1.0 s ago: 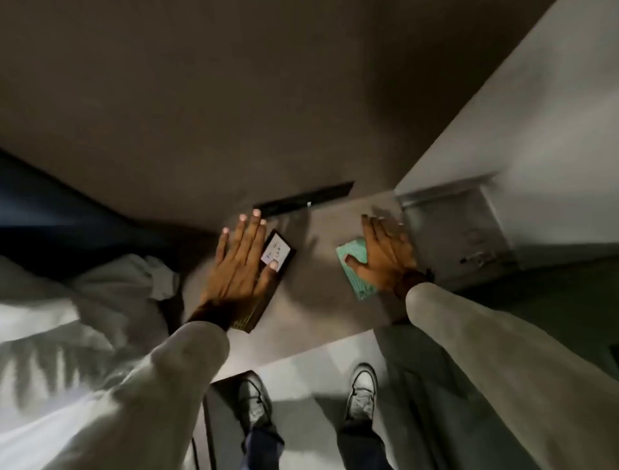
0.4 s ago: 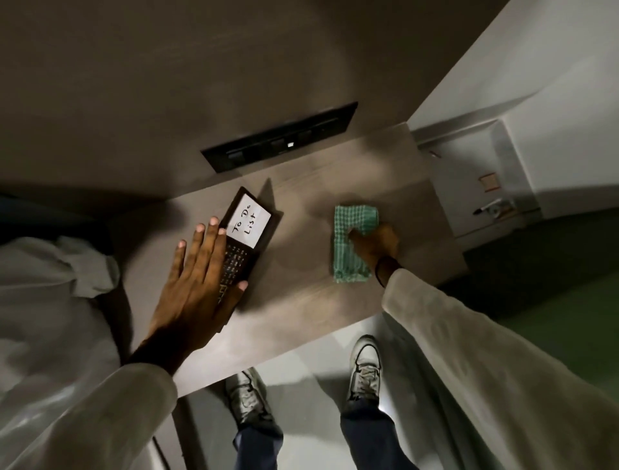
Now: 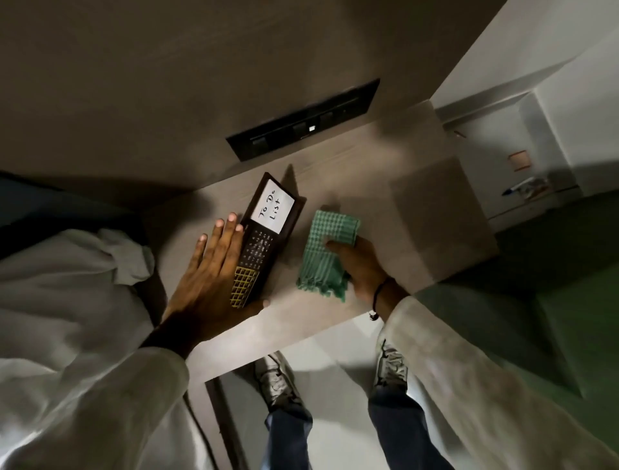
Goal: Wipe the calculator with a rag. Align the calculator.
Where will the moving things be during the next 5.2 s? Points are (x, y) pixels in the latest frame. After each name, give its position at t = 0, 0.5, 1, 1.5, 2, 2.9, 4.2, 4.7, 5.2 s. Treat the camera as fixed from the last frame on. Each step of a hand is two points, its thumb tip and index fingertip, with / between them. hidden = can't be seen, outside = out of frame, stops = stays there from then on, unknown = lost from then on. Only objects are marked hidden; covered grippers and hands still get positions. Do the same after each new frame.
green checkered rag: (328, 254) (278, 257) (276, 256) (262, 253) (275, 251) (274, 263) (356, 235) (383, 230) (383, 230)
left hand: (270, 302)/(237, 225) (267, 319)/(238, 224) (267, 318)/(236, 222) (267, 312)/(235, 221) (266, 310)/(237, 221) (275, 302)/(239, 221) (261, 312)/(242, 219) (267, 299)/(223, 216) (180, 269)/(220, 273)
right hand: (325, 246)/(324, 239) (271, 253)/(276, 251) (270, 249)/(279, 241) (257, 246)/(264, 240) (268, 243)/(277, 235) (265, 254)/(275, 249) (357, 228)/(348, 212) (355, 188)/(354, 201) (279, 174)/(286, 207)

